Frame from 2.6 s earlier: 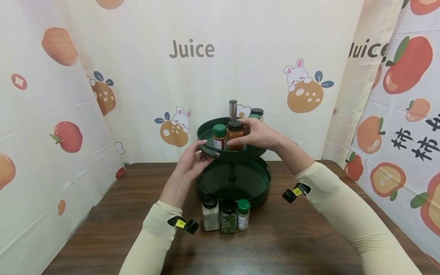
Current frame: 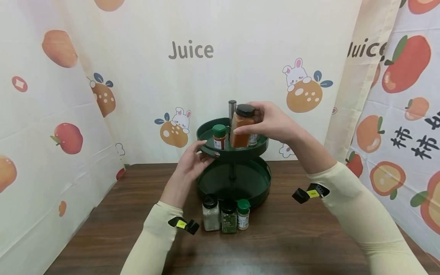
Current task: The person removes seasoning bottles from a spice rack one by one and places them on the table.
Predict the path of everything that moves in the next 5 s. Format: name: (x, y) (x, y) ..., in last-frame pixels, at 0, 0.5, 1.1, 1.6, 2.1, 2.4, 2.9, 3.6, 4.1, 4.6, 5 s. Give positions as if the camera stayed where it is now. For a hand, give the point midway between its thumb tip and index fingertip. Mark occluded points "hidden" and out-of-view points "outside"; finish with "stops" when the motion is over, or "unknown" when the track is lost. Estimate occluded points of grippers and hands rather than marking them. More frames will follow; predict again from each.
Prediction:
black-lidded jar of orange spice: (242, 127) (251, 132) (261, 144) (266, 158) (266, 167) (266, 173) (264, 182) (262, 195) (260, 201) (260, 206) (259, 209)
right hand: (237, 124) (247, 129) (258, 142) (264, 158) (263, 167) (263, 172) (260, 182) (257, 195) (255, 202) (254, 205) (253, 208)

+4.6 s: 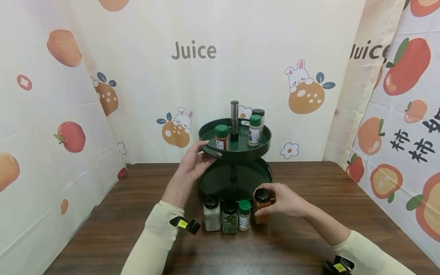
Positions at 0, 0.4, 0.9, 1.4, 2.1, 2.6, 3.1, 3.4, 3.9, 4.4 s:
right hand: (256, 206) (255, 208) (254, 212) (254, 210) (254, 211) (255, 206) (260, 199) (263, 195) (263, 190) (266, 176)

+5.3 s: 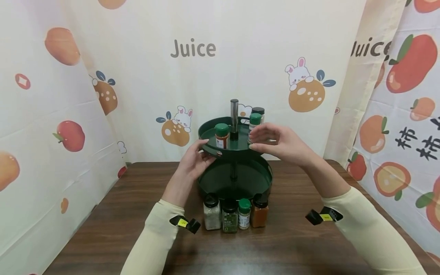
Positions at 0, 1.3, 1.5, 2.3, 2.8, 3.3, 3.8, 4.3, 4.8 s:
green-capped bottle of red spice: (222, 137) (222, 137) (222, 137) (222, 137) (222, 137) (223, 135) (226, 131) (226, 128) (228, 133)
right hand: (253, 141) (225, 132) (223, 132) (219, 136) (219, 138) (219, 135) (222, 128) (222, 124) (225, 129)

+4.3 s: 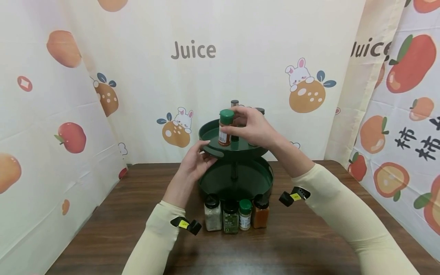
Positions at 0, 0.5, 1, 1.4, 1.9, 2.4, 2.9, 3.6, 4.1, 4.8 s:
green-capped bottle of red spice: (225, 128) (227, 132) (230, 153) (233, 161) (224, 181) (219, 203) (220, 214) (214, 230) (212, 240) (213, 241)
left hand: (208, 140) (207, 140) (208, 140) (209, 141) (209, 140) (208, 140) (208, 140) (208, 139) (208, 139) (215, 145)
right hand: (222, 122) (224, 128) (229, 149) (233, 158) (222, 179) (215, 201) (215, 213) (210, 232) (208, 242) (208, 243)

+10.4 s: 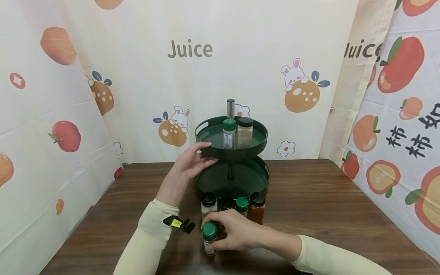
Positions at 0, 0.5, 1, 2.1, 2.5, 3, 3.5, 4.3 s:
right hand: (205, 242) (206, 237) (218, 205) (247, 156) (256, 138) (257, 127) (248, 125) (242, 129)

